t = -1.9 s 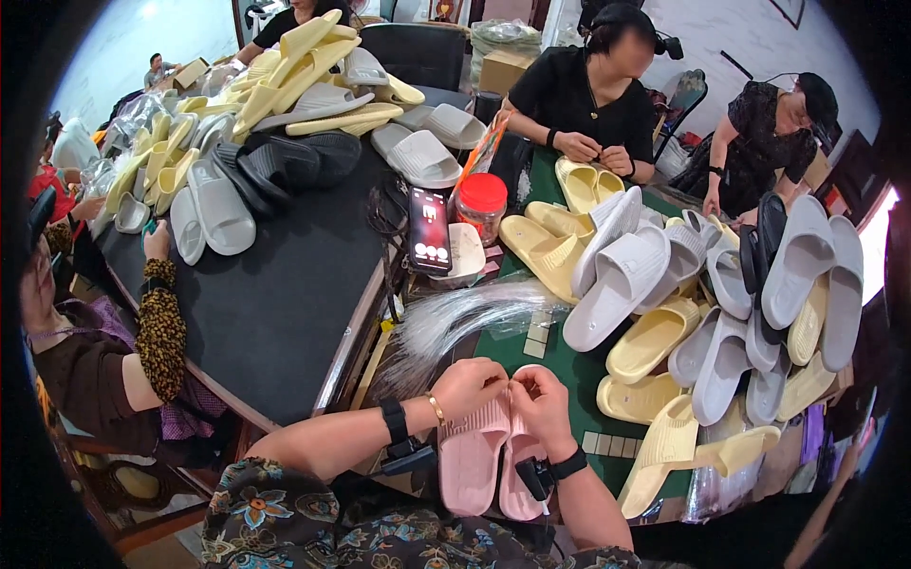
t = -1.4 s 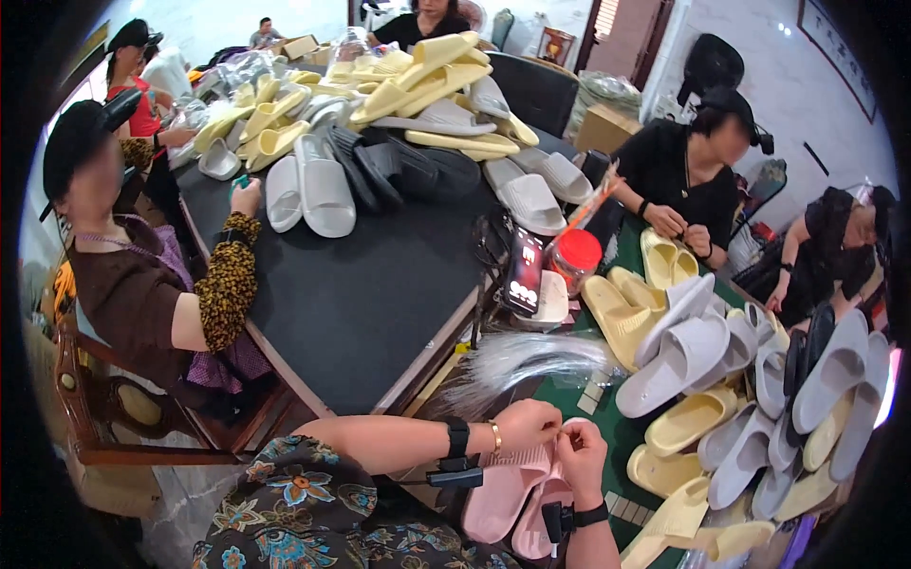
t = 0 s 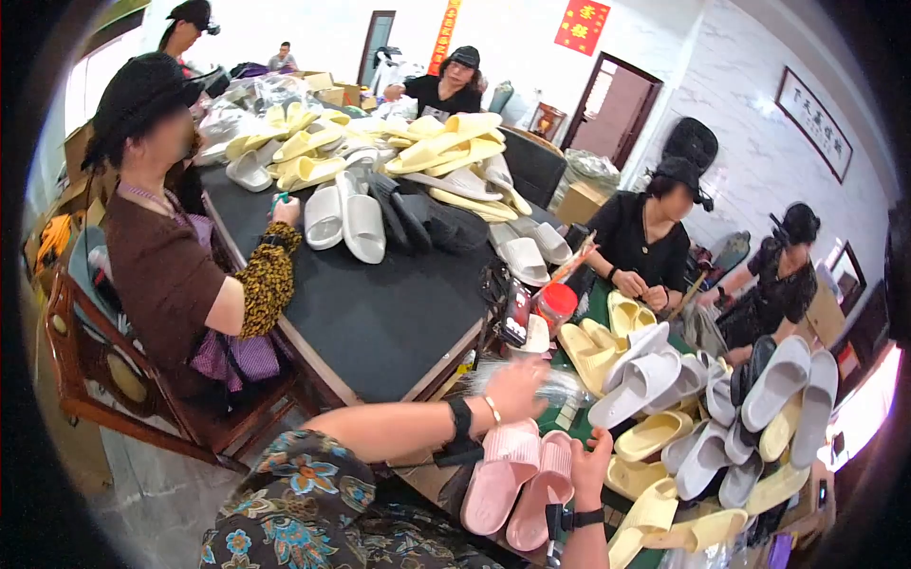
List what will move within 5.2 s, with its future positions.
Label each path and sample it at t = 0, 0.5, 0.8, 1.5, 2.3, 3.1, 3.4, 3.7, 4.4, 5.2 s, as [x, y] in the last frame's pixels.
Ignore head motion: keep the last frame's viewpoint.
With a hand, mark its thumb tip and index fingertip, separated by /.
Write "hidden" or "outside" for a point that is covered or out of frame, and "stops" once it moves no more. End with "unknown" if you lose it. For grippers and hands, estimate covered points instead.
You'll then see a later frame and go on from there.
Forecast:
pair of pink slippers: [521, 481] [529, 474] [545, 462] [684, 367] stops
pair of black slippers: [397, 213] [407, 213] [392, 206] [396, 224] [533, 470] [531, 484] [527, 480] stops
left hand: [538, 397]/[539, 370] [427, 232]/[385, 228] [409, 230]/[372, 228] [379, 251]/[379, 246] [434, 468]/[457, 452] [500, 484]/[512, 446] [487, 461]/[519, 438] unknown
right hand: [584, 440]/[593, 435] [505, 478]/[520, 495] [540, 463]/[546, 480] [673, 385]/[683, 386] [612, 472]/[606, 460] [565, 487]/[578, 474] [574, 473]/[581, 465] stops

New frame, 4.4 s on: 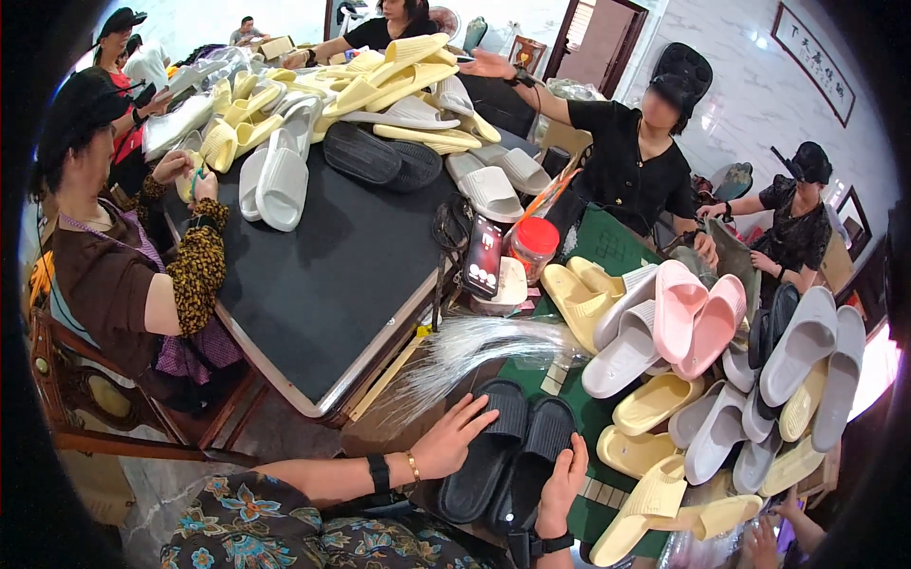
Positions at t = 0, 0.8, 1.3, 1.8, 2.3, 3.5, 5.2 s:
thin clear plastic tie: hidden hidden hidden hidden hidden [398, 286] [475, 514]
left hand: [459, 440]/[496, 411] [460, 440]/[496, 412] [475, 426]/[495, 395] [466, 343]/[462, 338] [464, 335]/[459, 338] [374, 276]/[371, 278] [435, 513]/[440, 507]
right hand: [566, 453]/[573, 437] [567, 453]/[574, 439] [563, 456]/[570, 442] [559, 455]/[567, 440] [559, 454]/[567, 439] [554, 447]/[560, 431] [499, 511]/[504, 508]

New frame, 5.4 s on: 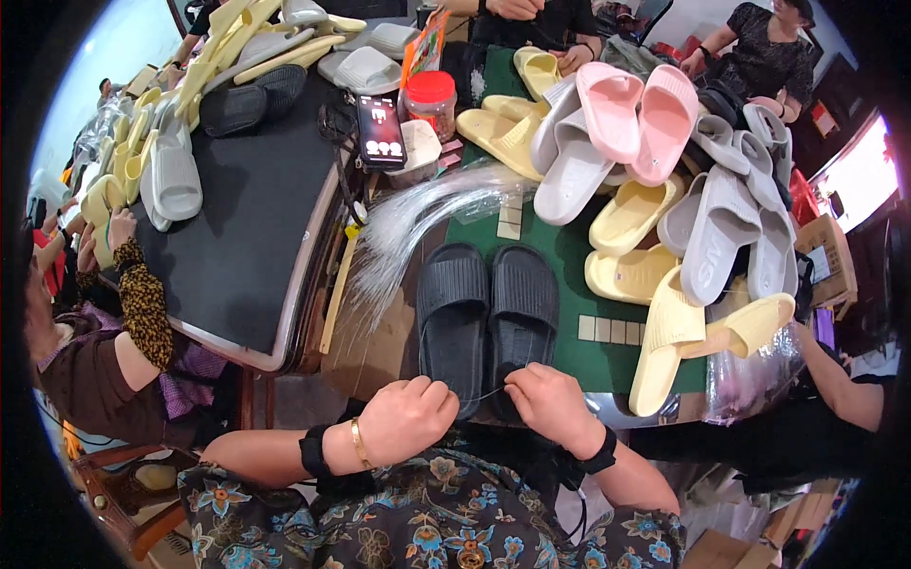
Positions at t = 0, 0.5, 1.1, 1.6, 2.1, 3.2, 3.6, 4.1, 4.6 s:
pair of black slippers: [487, 327] [487, 327] [487, 327] [487, 327] [476, 348] [474, 353] [475, 350] [470, 359] [476, 369]
thin clear plastic tie: [483, 395] [499, 330] [491, 258] [478, 260] [477, 249] [481, 260] [483, 259] [481, 264] [490, 265]
left hand: [437, 416]/[439, 406] [461, 343]/[460, 338] [442, 260]/[421, 263] [426, 272]/[423, 272] [462, 261]/[458, 257] [468, 266]/[465, 263] [470, 262]/[466, 260] [473, 270]/[470, 267] [485, 272]/[481, 270]
right hand: [511, 390]/[514, 384] [530, 351]/[525, 330] [543, 262]/[554, 269] [522, 257]/[524, 257] [493, 256]/[491, 252] [496, 258]/[493, 254] [496, 257]/[493, 255] [492, 265]/[493, 260] [495, 269]/[498, 266]

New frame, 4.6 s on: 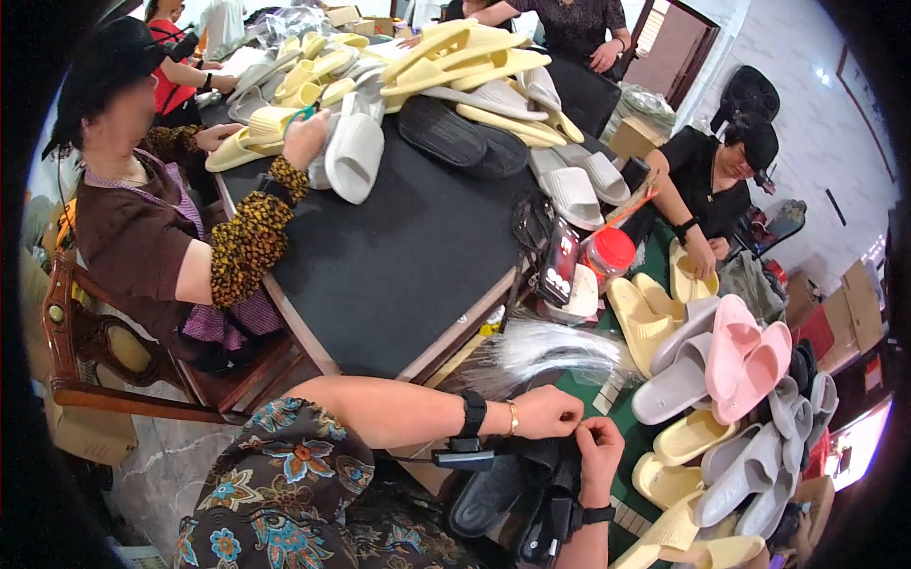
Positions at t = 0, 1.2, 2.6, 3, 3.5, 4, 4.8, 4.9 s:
pair of black slippers: [520, 495] [520, 493] [514, 483] [520, 477] [733, 438] [799, 417] stops
pair of light gray slippers: [349, 149] [349, 149] [349, 149] [421, 176] [403, 171] [525, 287] [561, 495] [560, 496]
left hand: [573, 426]/[570, 422] [565, 429]/[563, 422] [553, 392]/[571, 358] [404, 227]/[396, 178] [357, 216]/[352, 180] [411, 429]/[412, 286] [509, 511]/[522, 443] [515, 506]/[534, 447]
right hand: [580, 427]/[583, 426] [571, 426]/[573, 423] [586, 440]/[598, 433] [561, 494]/[597, 472] [780, 457]/[801, 429] [790, 468]/[799, 463] [585, 501]/[615, 479] [593, 505]/[613, 490]

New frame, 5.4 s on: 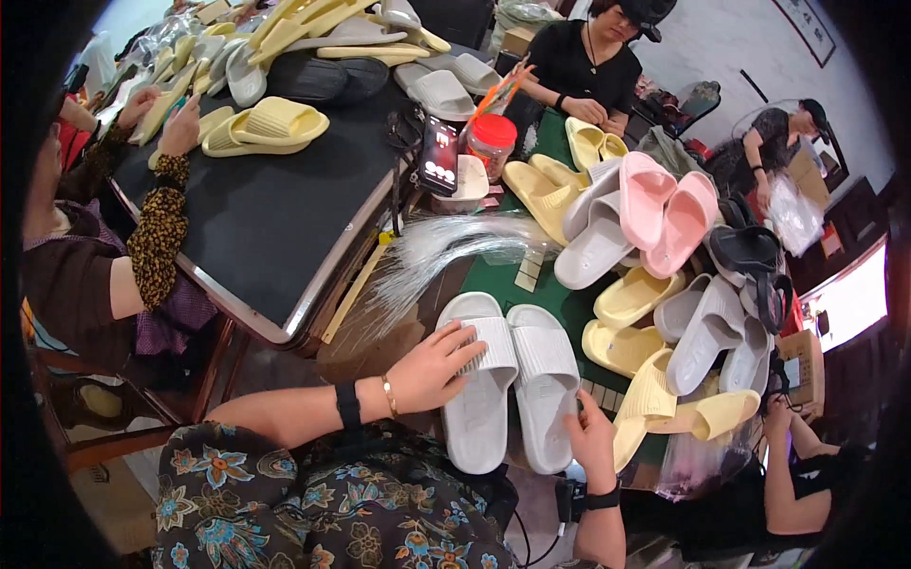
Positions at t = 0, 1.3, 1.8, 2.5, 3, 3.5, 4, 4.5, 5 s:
pair of light gray slippers: [510, 381] [495, 367] stops
thin clear plastic tie: hidden hidden [522, 364] [470, 460] [459, 464] [464, 443] [488, 349] [514, 311] [504, 346]
left hand: [464, 385]/[482, 347] [401, 150]/[396, 153] [493, 378]/[507, 360] [432, 443]/[447, 432] [419, 444]/[429, 434] [434, 423]/[438, 417] [450, 330]/[456, 317] [458, 282]/[449, 283] [457, 398]/[471, 379]
right hand: [567, 420]/[580, 395] [572, 382]/[577, 363] [517, 391]/[530, 360] [492, 461]/[494, 456] [484, 475]/[486, 468] [479, 460]/[485, 456] [519, 386]/[521, 374] [566, 359]/[569, 348] [551, 318]/[559, 321]

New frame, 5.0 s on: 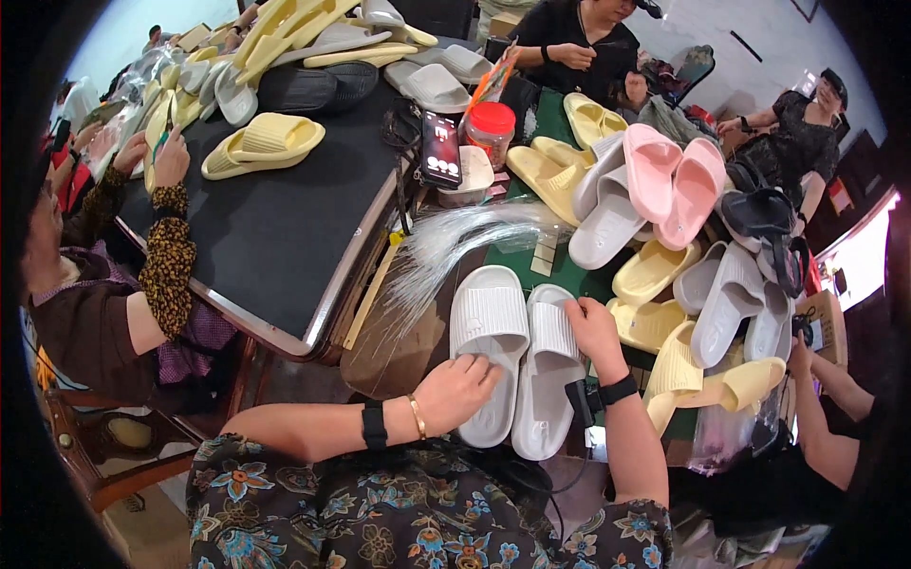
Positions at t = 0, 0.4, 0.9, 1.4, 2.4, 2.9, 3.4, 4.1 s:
pair of light gray slippers: [518, 361] [516, 354] [515, 355] [514, 352] [501, 381] stops
thin clear plastic tie: [524, 334] hidden hidden hidden [527, 283] [525, 291] stops
left hand: [482, 392]/[494, 371] [495, 367]/[497, 339] [510, 357]/[510, 334] [510, 360]/[508, 338] [517, 291]/[518, 293] stops
right hand: [568, 301]/[577, 303] [547, 299]/[552, 280] [512, 276]/[516, 277] [509, 273]/[518, 273] [538, 291]/[539, 278] [531, 294]/[526, 290] stops

